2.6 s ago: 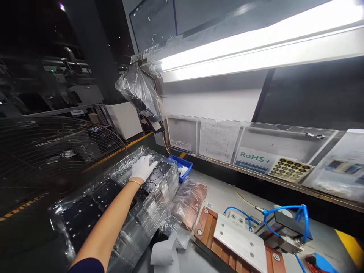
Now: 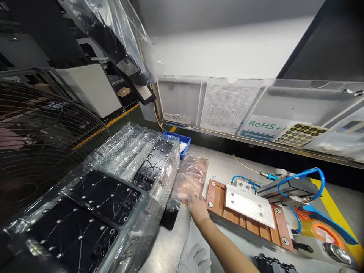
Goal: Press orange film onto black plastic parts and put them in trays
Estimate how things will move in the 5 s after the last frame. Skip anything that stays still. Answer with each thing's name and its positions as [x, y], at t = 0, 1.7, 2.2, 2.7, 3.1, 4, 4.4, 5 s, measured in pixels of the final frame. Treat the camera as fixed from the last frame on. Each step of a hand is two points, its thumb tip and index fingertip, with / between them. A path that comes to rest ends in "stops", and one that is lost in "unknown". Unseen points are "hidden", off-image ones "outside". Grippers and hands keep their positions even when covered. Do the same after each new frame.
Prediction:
stack of orange film sheets: hidden outside outside [178, 223] [179, 197] stops
orange film sheet: hidden hidden outside outside [320, 271] [289, 237] [278, 227] [266, 208]
right hand: [189, 203]/[187, 198] outside outside outside [308, 254]/[297, 254] [315, 228]/[300, 228] [310, 229]/[296, 233] [287, 212]/[292, 230]

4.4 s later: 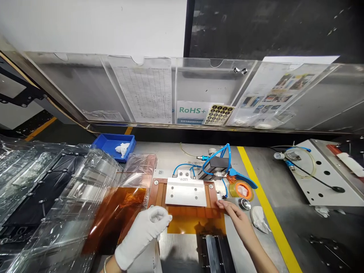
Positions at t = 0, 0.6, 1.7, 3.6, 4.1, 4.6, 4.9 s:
orange film sheet: [195, 220] [188, 202] [187, 195] [188, 198] [188, 198] hidden hidden
black plastic part: [208, 255] [208, 255] [208, 255] [184, 234] [187, 209] [187, 196] [187, 196]
left hand: [171, 216]/[166, 223] [170, 199]/[166, 206] [166, 192]/[156, 199] [179, 243]/[179, 231] [181, 224]/[182, 218] [193, 224]/[194, 210] [199, 218]/[197, 195]
right hand: [224, 204]/[219, 208] [209, 195]/[215, 208] [208, 189]/[217, 200] unknown

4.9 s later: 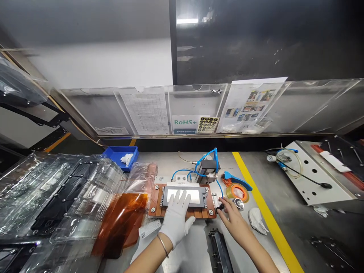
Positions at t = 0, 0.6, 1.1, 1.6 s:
black plastic part: [184, 196] [184, 195] [186, 242] [187, 256]
left hand: [195, 216]/[192, 195] [167, 198]/[166, 194] unknown
right hand: [220, 209]/[217, 200] [205, 199]/[202, 198] [219, 263]/[214, 247] outside/[207, 251]

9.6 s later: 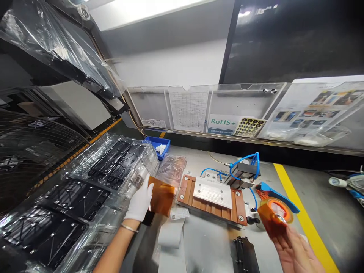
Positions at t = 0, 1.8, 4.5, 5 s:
orange film sheet: [273, 220] [214, 184] [217, 190] [217, 190]
black plastic part: [245, 256] [245, 256] [210, 219] [213, 201]
right hand: [287, 225]/[279, 221] [230, 189]/[235, 200] unknown

